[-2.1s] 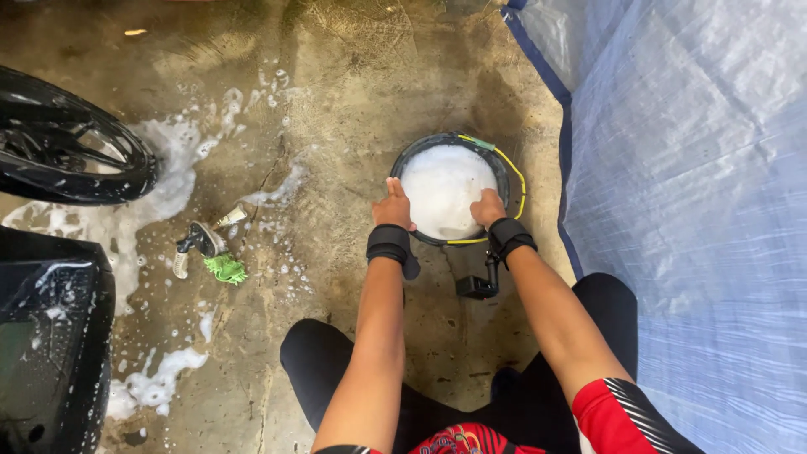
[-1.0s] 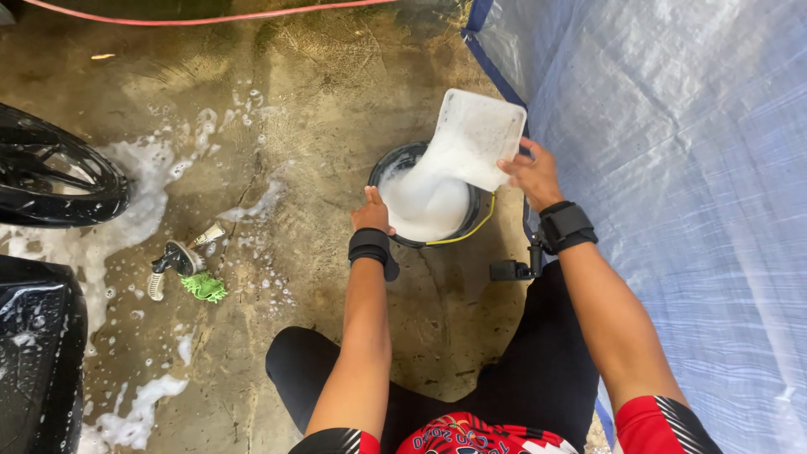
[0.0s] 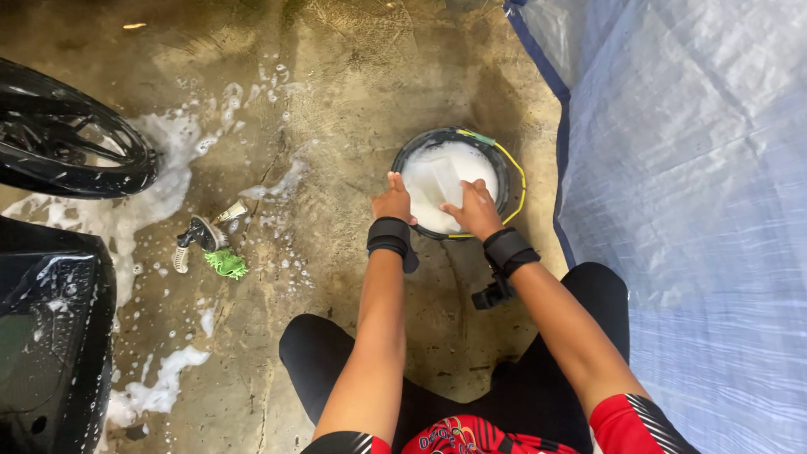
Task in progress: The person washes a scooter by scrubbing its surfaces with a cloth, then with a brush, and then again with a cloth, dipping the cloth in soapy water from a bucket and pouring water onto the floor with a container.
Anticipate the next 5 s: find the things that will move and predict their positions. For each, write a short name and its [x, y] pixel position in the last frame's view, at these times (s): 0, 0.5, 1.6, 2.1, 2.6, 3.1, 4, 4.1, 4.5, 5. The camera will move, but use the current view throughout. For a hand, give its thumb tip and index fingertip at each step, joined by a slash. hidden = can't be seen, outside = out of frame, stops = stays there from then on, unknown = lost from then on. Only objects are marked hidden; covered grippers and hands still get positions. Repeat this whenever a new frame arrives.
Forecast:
white square plastic container: [438, 180] [442, 186] [447, 182] [439, 183] [351, 220] [302, 237] [288, 237] [256, 223] stops
green cloth: [226, 264] [226, 264] [226, 264] [226, 264] [226, 264] [226, 264] [281, 296] [280, 293] [268, 283] [258, 231]
left hand: [413, 221]/[393, 172] [414, 224]/[394, 175] [407, 228]/[384, 178] [384, 170]/[381, 177] [309, 220]/[309, 216] [288, 251]/[284, 252] [256, 271]/[261, 277] [252, 278]/[254, 278] [246, 286]/[244, 289] [235, 245]/[240, 240]
right hand: [441, 207]/[464, 181] [444, 209]/[468, 205] [484, 198]/[480, 201] [472, 191]/[472, 192] [390, 201]/[386, 202] [355, 214]/[363, 208] [302, 243]/[304, 240] [285, 267]/[265, 270] [265, 280]/[254, 278] [244, 220]/[245, 216]

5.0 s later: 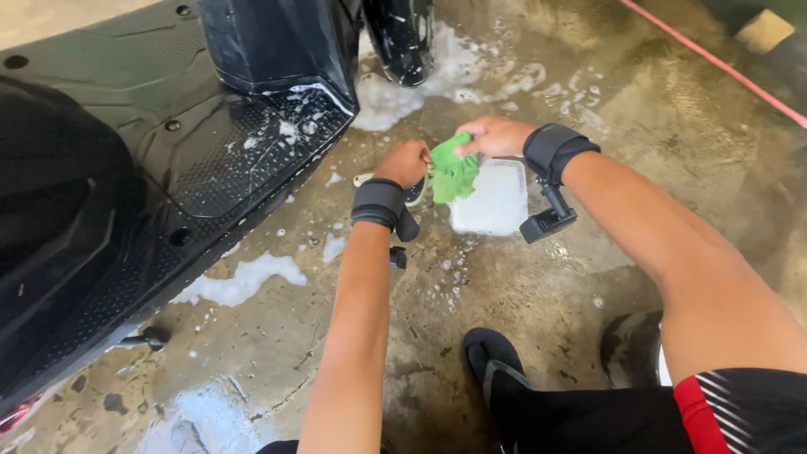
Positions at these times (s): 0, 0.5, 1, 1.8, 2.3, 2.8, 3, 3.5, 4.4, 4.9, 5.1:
white square plastic container: [489, 197] [497, 196] [491, 214] [497, 185] stops
green cloth: [453, 169] [500, 188] [489, 214] [432, 193] [282, 60] [189, 101] [241, 81] [198, 87] [224, 81] [205, 62] [217, 52]
left hand: [422, 160]/[428, 159] [450, 186]/[459, 181] [446, 193]/[451, 191] [387, 147]/[394, 144] [241, 95]/[248, 85] [216, 82]/[208, 72] [214, 108]/[208, 86] [208, 89]/[193, 64] [235, 83]/[228, 75] [253, 95]/[219, 72] [263, 122]/[228, 82]
right hand: [457, 152]/[456, 147] [507, 156]/[503, 155] [488, 229]/[480, 208] [446, 151]/[432, 146] [312, 78]/[306, 38] [242, 150]/[226, 127] [308, 96]/[289, 75] [249, 153]/[240, 133] [259, 138]/[253, 100] [267, 100]/[254, 74] [284, 97]/[271, 62]

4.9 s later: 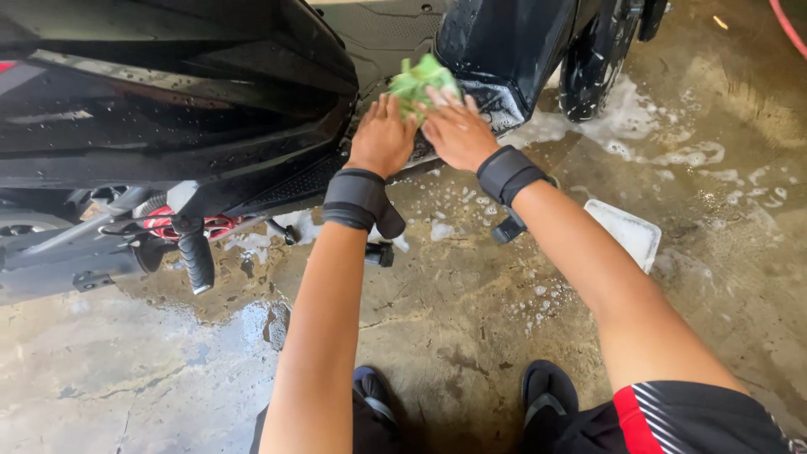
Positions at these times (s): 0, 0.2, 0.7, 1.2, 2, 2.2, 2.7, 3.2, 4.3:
green cloth: [422, 86] [438, 84] [394, 131] [412, 102] [426, 141] [425, 149] [394, 101] [427, 160] [406, 204]
left hand: [413, 118]/[391, 94] [410, 141]/[394, 103] [403, 210]/[384, 182] [414, 185]/[405, 170] [406, 190]/[400, 171] [411, 190]/[404, 181] [406, 194]/[400, 182] [416, 220]/[406, 194] [387, 269]/[373, 244]
right hand: [424, 124]/[419, 102] [441, 125]/[437, 95] [394, 167]/[391, 160] [408, 125]/[399, 113] [431, 174]/[420, 147] [432, 187]/[413, 152] [395, 136]/[379, 115] [440, 210]/[424, 188] [431, 227]/[408, 211]

